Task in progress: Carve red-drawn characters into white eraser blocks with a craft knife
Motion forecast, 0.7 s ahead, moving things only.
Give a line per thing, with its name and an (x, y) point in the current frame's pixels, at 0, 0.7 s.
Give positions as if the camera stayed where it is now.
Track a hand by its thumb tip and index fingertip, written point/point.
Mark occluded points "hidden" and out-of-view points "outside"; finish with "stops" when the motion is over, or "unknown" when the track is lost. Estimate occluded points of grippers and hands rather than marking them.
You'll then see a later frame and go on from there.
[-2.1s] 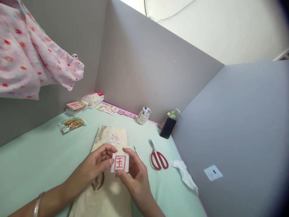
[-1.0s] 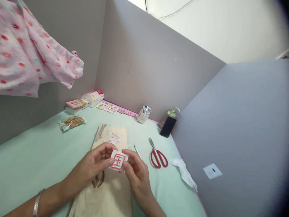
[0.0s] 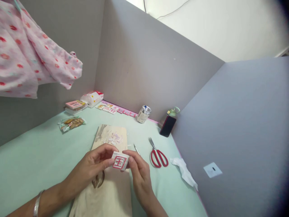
white eraser block with red characters: (120, 162) (104, 149)
left hand: (117, 157)/(117, 155) (106, 142)/(101, 143)
right hand: (130, 155)/(120, 155) (139, 148)/(137, 145)

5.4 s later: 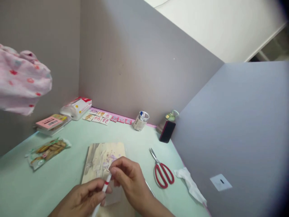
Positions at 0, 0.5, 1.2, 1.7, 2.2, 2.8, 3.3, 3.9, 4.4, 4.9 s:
white eraser block with red characters: (113, 194) (113, 194) (108, 185) (105, 179) (111, 194) (111, 202) stops
white marker with red tip: hidden outside outside (155, 184) (150, 188) (134, 211) (129, 213) (128, 215) (128, 213) (129, 215)
small white marker cap: (111, 171) (154, 156) hidden hidden (148, 165) stops
right hand: (104, 171)/(110, 175) (151, 156)/(152, 164) outside/(107, 195) (146, 171)/(139, 168) (142, 175)/(133, 170) (121, 197)/(121, 204) (115, 200)/(115, 204) stops

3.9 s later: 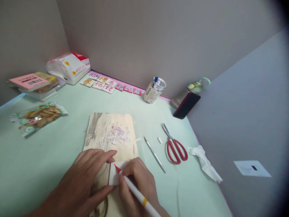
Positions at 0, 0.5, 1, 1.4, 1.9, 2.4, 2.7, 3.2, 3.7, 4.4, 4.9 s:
white marker with red tip: (137, 192) (138, 191) (138, 195) (138, 196) (139, 195) (133, 203) (143, 197) (139, 199) (143, 198) (144, 202) (142, 201)
right hand: (123, 176)/(122, 181) (123, 174)/(122, 182) (123, 177)/(122, 183) (126, 175)/(124, 183) (127, 174)/(125, 185) (121, 182)/(119, 193) (127, 176)/(126, 188) (125, 178)/(124, 188) (128, 177)/(127, 190) (128, 181)/(129, 194) (125, 182)/(126, 192)

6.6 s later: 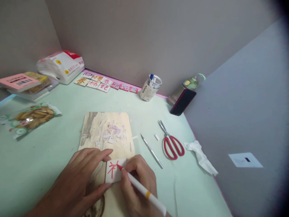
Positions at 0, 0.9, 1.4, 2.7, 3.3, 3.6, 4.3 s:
white marker with red tip: (141, 189) (141, 187) (145, 189) (146, 188) (145, 188) (145, 189) (148, 189)
right hand: (126, 169)/(126, 181) (128, 167)/(126, 178) (129, 168)/(128, 180) (130, 169)/(131, 181) (130, 169)/(130, 181) (131, 170)/(131, 182) (134, 169)/(136, 183)

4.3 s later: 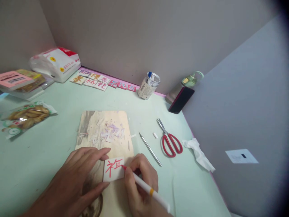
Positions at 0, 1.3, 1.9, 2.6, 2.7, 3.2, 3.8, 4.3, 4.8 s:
white marker with red tip: (146, 187) (147, 188) (146, 179) (140, 178) (140, 178) (141, 181) stops
right hand: (132, 167)/(133, 181) (131, 173)/(135, 188) (132, 164)/(134, 176) (127, 163)/(129, 175) (126, 163)/(128, 175) (126, 164)/(127, 176) (131, 163)/(131, 177) (130, 165)/(132, 180) (128, 165)/(129, 179)

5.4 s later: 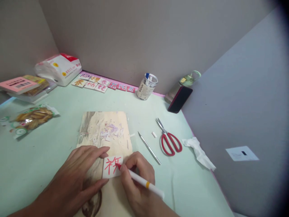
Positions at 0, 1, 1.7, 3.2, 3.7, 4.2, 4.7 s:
white marker with red tip: (140, 179) (143, 180) (139, 181) (143, 178) (142, 182) (145, 181) (150, 174)
right hand: (126, 164)/(128, 176) (129, 163)/(130, 176) (125, 165)/(127, 177) (127, 165)/(130, 177) (125, 168)/(130, 181) (129, 167)/(133, 180) (132, 162)/(137, 175)

